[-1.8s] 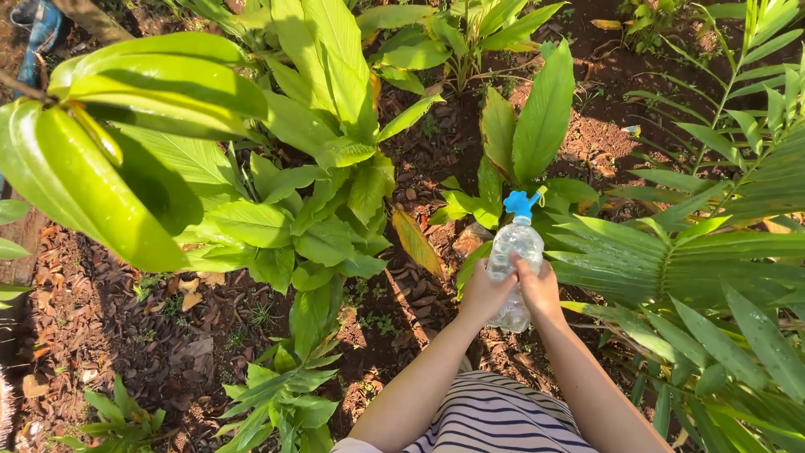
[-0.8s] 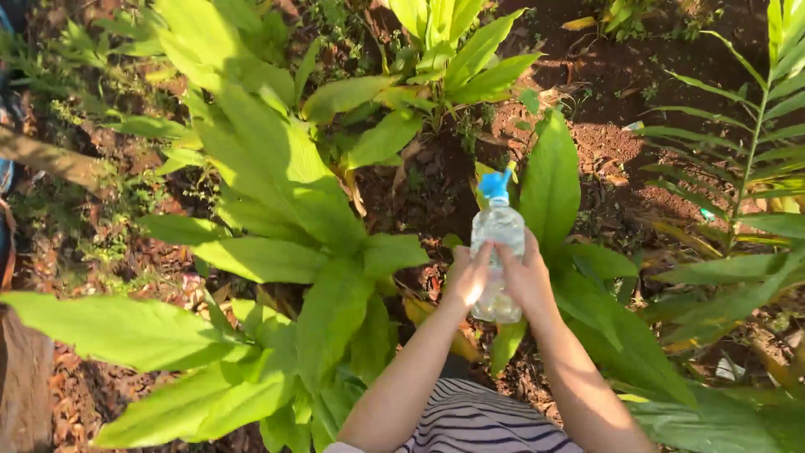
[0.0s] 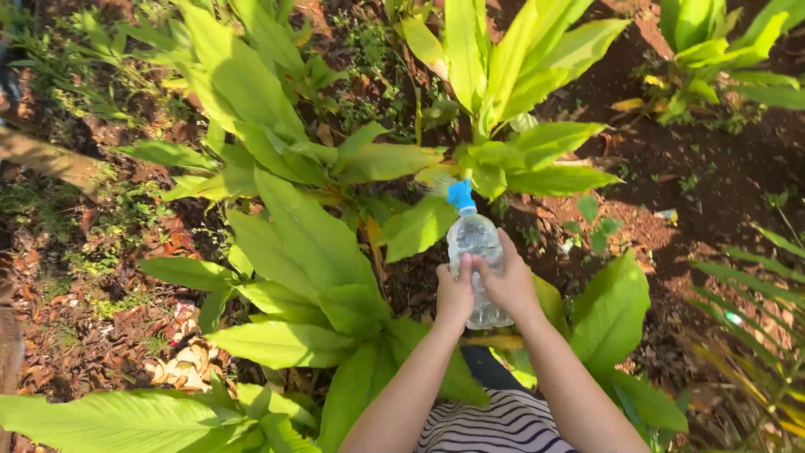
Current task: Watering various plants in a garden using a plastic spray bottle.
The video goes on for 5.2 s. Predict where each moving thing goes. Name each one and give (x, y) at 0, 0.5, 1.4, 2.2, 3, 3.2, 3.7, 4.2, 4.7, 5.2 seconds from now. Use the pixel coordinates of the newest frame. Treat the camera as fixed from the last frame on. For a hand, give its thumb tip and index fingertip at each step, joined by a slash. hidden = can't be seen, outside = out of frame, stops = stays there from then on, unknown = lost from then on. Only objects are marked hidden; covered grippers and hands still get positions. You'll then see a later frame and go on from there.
clear plastic bottle with blue sprinkler nozzle: (478, 255) (472, 175) (551, 107) (508, 112) (457, 90) (433, 58) (387, 32) outside outside outside
left hand: (466, 251)/(457, 266) (464, 167)/(452, 193) (549, 100)/(524, 122) (506, 101)/(481, 111) (451, 84)/(441, 90) (422, 52)/(418, 57) (376, 25)/(369, 38) outside outside outside
right hand: (469, 257)/(497, 230) (463, 172)/(490, 153) (549, 108)/(583, 93) (510, 96)/(535, 125) (439, 72)/(474, 81) (418, 54)/(457, 51) (374, 23)/(404, 25) outside outside outside

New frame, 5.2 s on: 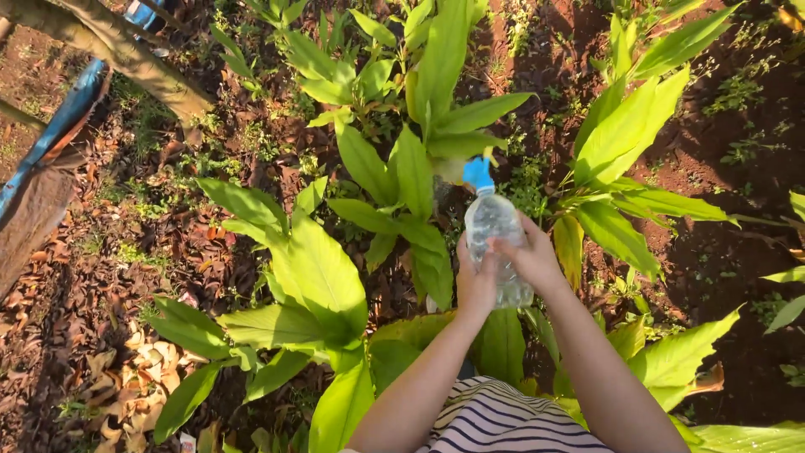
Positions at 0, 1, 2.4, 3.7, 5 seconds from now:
clear plastic bottle with blue sprinkler nozzle: (496, 235) (611, 190) (603, 127) (465, 81) (703, 32)
left hand: (493, 245)/(465, 230) (611, 177)/(588, 175) (607, 103)/(576, 115) (462, 74)/(438, 82) (709, 22)/(671, 43)
right hand: (488, 242)/(510, 215) (616, 173)/(639, 191) (596, 123)/(613, 129) (447, 78)/(477, 66) outside/(720, 22)

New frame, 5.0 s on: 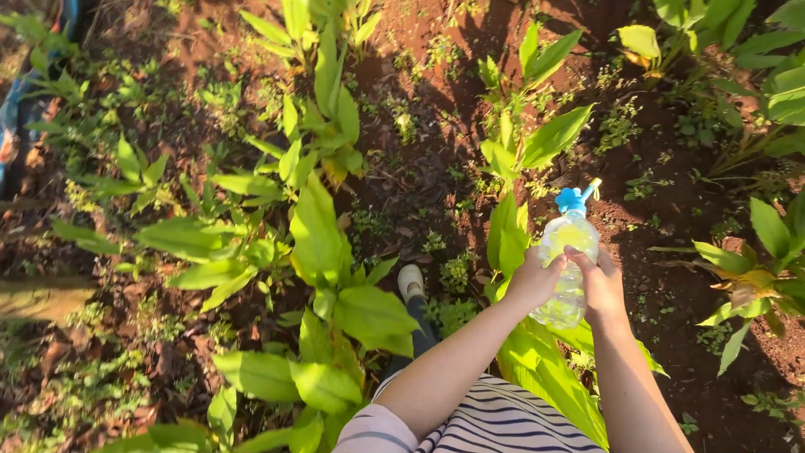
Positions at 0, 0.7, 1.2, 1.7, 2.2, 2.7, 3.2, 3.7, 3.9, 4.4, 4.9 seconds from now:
clear plastic bottle with blue sprinkler nozzle: (566, 259) (529, 150) (390, 100) (360, 99) (328, 104) (295, 91) (287, 77) (270, 92) (287, 94) (325, 29) (345, 2)
left hand: (568, 257)/(539, 252) (530, 153)/(510, 157) (377, 94)/(368, 111) (352, 101)/(344, 117) (317, 101)/(314, 120) (275, 99)/(290, 117) (271, 72)/(277, 102) (251, 87)/(258, 117) (270, 96)/(282, 125) (313, 26)/(318, 58) outside/(331, 16)
right hand: (559, 242)/(579, 241) (523, 122)/(542, 135) (387, 103)/(405, 91) (344, 95)/(363, 82) (317, 106)/(333, 91) (271, 79)/(292, 73) (279, 75)/(276, 66) (258, 94)/(257, 82) (273, 89)/(273, 83) (300, 19)/(319, 16) outside

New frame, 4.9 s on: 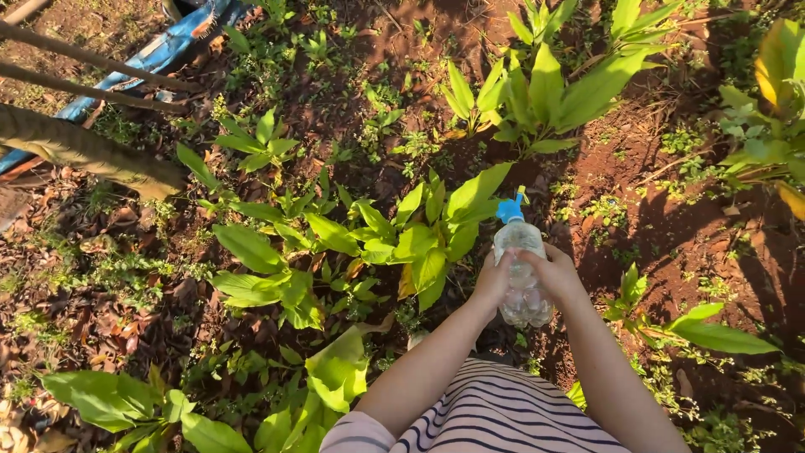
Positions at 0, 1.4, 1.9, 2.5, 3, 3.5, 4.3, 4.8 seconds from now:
clear plastic bottle with blue sprinkler nozzle: (519, 264) (758, 391) (771, 314) (696, 168) (665, 62) (647, 40) (632, 18) (676, 35)
left hand: (516, 241)/(498, 251) (778, 378)/(738, 358) (788, 298)/(734, 290) (708, 153)/(659, 159) (670, 43)/(633, 59) (654, 20)/(620, 41) (629, 8)/(597, 32) (680, 26)/(652, 44)
right hand: (512, 251)/(536, 248) (784, 372)/(799, 400) (799, 297)/(803, 315) (703, 146)/(697, 167) (679, 46)/(693, 48) (655, 25)/(665, 20) (637, 7)/outside (683, 19)/(689, 9)

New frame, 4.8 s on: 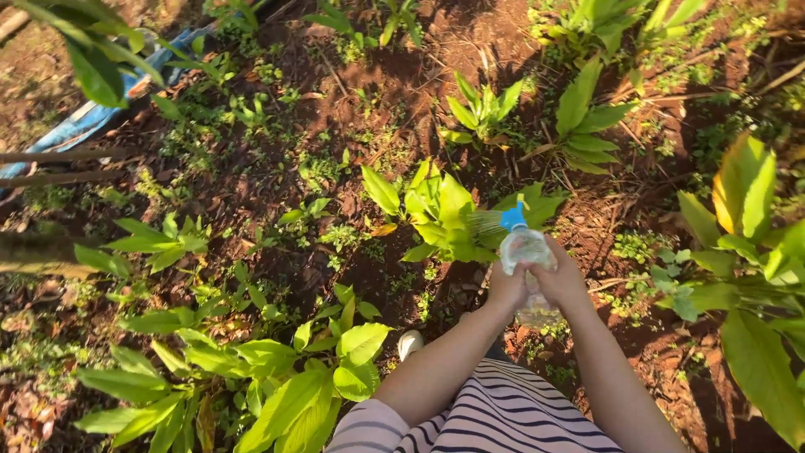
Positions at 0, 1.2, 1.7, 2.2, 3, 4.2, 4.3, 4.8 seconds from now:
clear plastic bottle with blue sprinkler nozzle: (528, 267) (554, 292) (662, 348) (751, 346) outside outside (784, 193) (692, 110)
left hand: (531, 259)/(513, 257) (563, 281)/(536, 269) (675, 343)/(647, 320) (769, 341)/(738, 318) outside/(790, 294) outside/(791, 205) outside/(764, 179) (703, 93)/(664, 101)
right hand: (527, 262)/(545, 237) (555, 281)/(568, 290) (674, 332)/(677, 353) (748, 347)/(757, 362) outside outside (788, 178)/(792, 205) (687, 103)/(702, 112)

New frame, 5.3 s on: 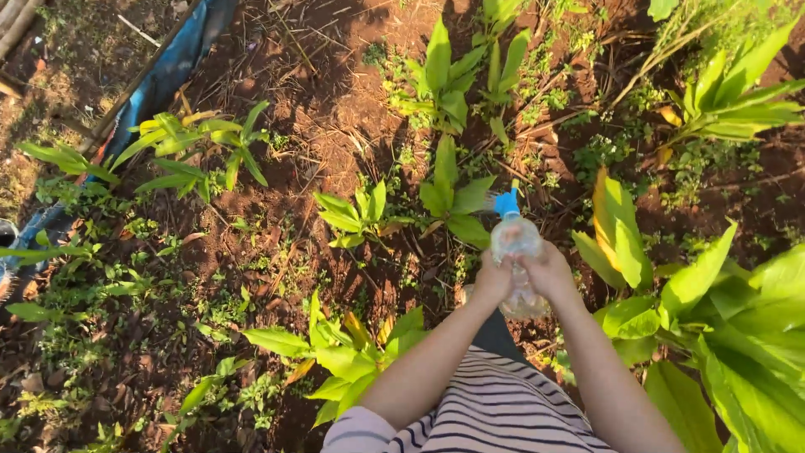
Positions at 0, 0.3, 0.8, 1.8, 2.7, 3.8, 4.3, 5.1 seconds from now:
clear plastic bottle with blue sprinkler nozzle: (517, 257) (514, 213) (447, 197) (490, 182) (536, 110) (544, 185) (545, 192) outside
left hand: (514, 251)/(495, 249) (510, 207)/(491, 214) (443, 192)/(427, 206) (482, 170)/(469, 184) (532, 113)/(508, 104) (543, 171)/(519, 181) (549, 176)/(520, 189) outside
right hand: (508, 257)/(536, 243) (506, 215)/(524, 201) (439, 201)/(448, 182) (480, 167)/(499, 169) (534, 118)/(557, 95) (536, 158)/(545, 177) (548, 167)/(555, 190) outside

